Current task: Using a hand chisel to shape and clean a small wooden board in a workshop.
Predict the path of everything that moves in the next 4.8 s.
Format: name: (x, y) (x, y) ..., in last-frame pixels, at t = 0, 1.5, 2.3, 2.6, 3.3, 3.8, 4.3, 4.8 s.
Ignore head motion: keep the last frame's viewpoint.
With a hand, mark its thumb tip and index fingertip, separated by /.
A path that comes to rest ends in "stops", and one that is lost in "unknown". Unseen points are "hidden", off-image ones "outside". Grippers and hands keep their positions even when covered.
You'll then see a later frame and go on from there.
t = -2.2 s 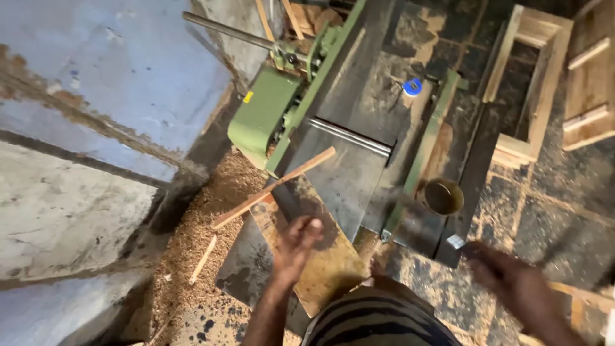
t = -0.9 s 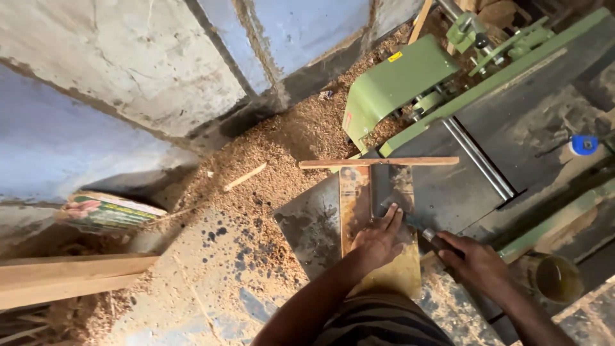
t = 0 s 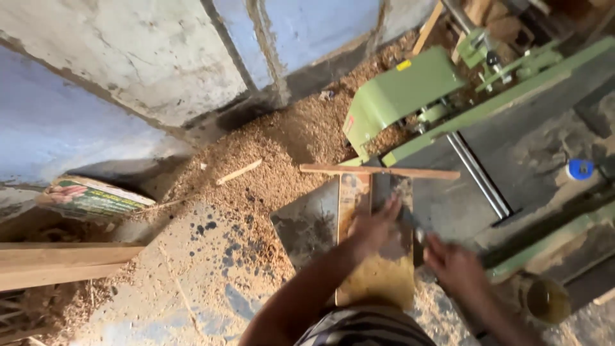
hand chisel with dark handle: (416, 230) (410, 269) (409, 245) (409, 210) (411, 267) (417, 264) (418, 247) (418, 229)
left hand: (402, 234)/(397, 200) (389, 259)/(395, 226) (391, 245)/(393, 211) (391, 214)/(392, 176) (390, 257)/(393, 222) (401, 255)/(401, 220) (403, 239)/(400, 209) (396, 226)/(402, 193)
right hand: (427, 252)/(429, 240) (418, 297)/(422, 277) (416, 271)/(420, 249) (416, 234)/(420, 220) (420, 287)/(422, 265) (427, 287)/(430, 272) (426, 274)/(429, 252) (427, 249)/(430, 231)

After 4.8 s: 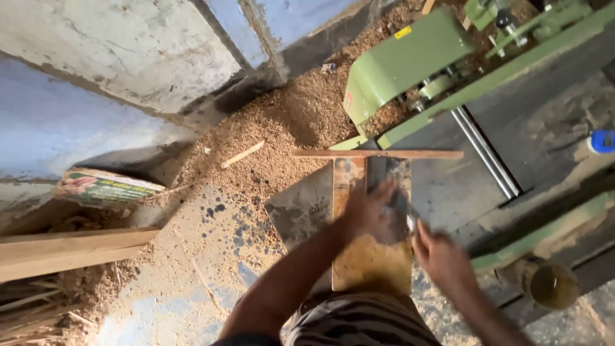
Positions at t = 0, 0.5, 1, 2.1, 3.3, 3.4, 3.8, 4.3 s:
hand chisel with dark handle: (408, 219) (408, 207) (406, 206) (400, 256) (399, 223) (398, 254) (403, 236) (405, 214)
left hand: (387, 216)/(393, 182) (386, 206)/(391, 171) (382, 211)/(391, 192) (374, 236)/(381, 207) (363, 216)/(381, 184) (369, 231)/(382, 206) (367, 219)/(383, 197) (386, 202)/(370, 184)
right hand: (416, 240)/(421, 222) (414, 232)/(420, 217) (411, 229)/(419, 214) (407, 281)/(409, 260) (405, 243)/(412, 226) (406, 279)/(407, 254) (411, 258)/(416, 244) (410, 241)/(417, 218)

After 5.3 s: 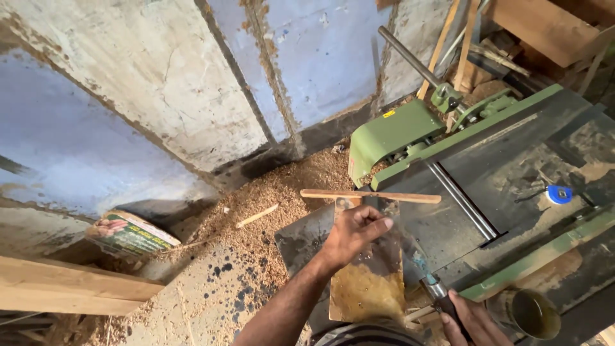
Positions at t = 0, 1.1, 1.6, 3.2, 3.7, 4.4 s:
hand chisel with dark handle: (427, 275) (436, 282) (448, 296) (522, 318) (397, 266) (392, 264)
dark rectangular sharpening stone: (370, 206) (370, 206) (370, 206) (356, 242) (365, 224) (365, 224)
left hand: (387, 224)/(382, 228) (404, 228)/(396, 235) (413, 234)/(404, 241) (359, 270)/(339, 249) (356, 264)/(344, 243) (375, 260)/(367, 234)
right hand: (447, 317)/(453, 295) (453, 322)/(460, 303) (460, 330)/(467, 312) outside (411, 292)/(412, 269) (402, 286)/(402, 264)

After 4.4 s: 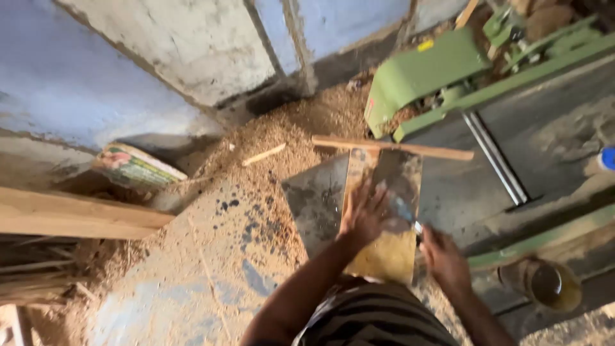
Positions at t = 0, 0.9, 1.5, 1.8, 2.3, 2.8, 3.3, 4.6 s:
hand chisel with dark handle: (414, 224) (413, 228) (417, 209) (407, 222) (404, 224) (409, 205) (411, 193) (409, 208)
left hand: (396, 220)/(390, 192) (397, 222)/(394, 188) (387, 203)/(401, 192) (388, 217)/(389, 198) (390, 214)/(391, 184) (387, 189)/(388, 165) (390, 184)/(393, 160) (387, 198)/(389, 173)
right hand: (422, 246)/(425, 225) (426, 237)/(427, 232) (428, 228)/(429, 207) (418, 241)/(420, 223) (410, 242)/(416, 216) (412, 231)/(420, 204) (419, 209)/(423, 189) (415, 229)/(419, 206)

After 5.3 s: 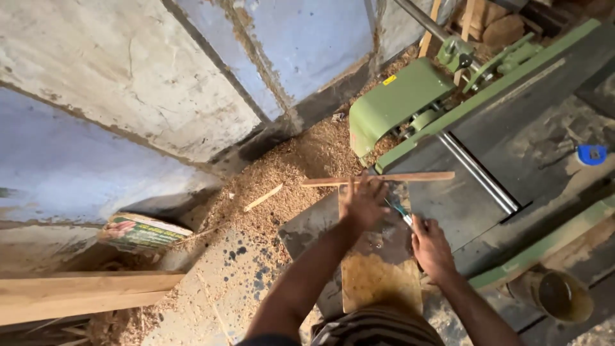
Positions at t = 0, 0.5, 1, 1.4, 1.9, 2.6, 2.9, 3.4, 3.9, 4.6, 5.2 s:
hand chisel with dark handle: (406, 217) (403, 239) (402, 220) (401, 224) (402, 218) (395, 257) (399, 218) (396, 223) (393, 225) (390, 253) (394, 216)
left hand: (392, 224)/(393, 195) (388, 235)/(384, 206) (396, 223)/(384, 191) (395, 225)/(381, 194) (395, 223)/(383, 193) (387, 258)/(382, 230) (384, 217)/(384, 192) (387, 227)/(385, 206) (386, 225)/(383, 201) (376, 242)/(374, 223) (389, 220)/(380, 193)
right hand: (414, 237)/(415, 216) (404, 257)/(408, 235) (405, 237)/(406, 216) (406, 239)/(407, 215) (408, 239)/(407, 211) (406, 284)/(397, 257) (409, 239)/(403, 211) (404, 246)/(399, 219) (407, 253)/(398, 224) (398, 259)/(390, 251) (406, 235)/(396, 212)

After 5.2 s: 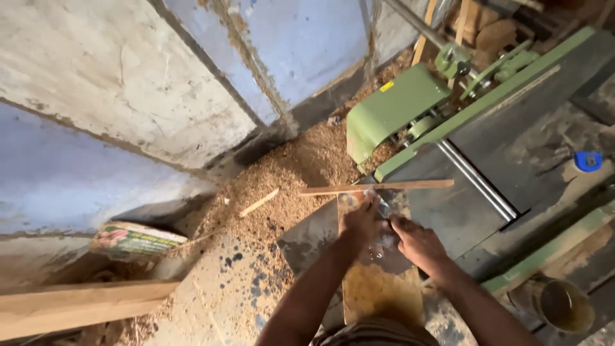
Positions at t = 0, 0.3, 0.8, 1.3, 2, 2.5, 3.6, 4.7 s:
hand chisel with dark handle: (390, 219) (387, 259) (384, 249) (389, 234) (397, 210) (457, 276) (606, 322) (398, 253)
left hand: (385, 224)/(376, 196) (365, 263)/(378, 247) (368, 259)/(372, 236) (377, 237)/(371, 210) (378, 225)/(384, 215) (345, 232)/(336, 213) (343, 237)/(336, 219) (388, 254)/(383, 228)
right hand: (403, 239)/(393, 216) (400, 271)/(388, 248) (400, 271)/(386, 250) (402, 257)/(392, 230) (405, 237)/(399, 211) (474, 298)/(454, 263) outside/(603, 323) (408, 277)/(404, 257)

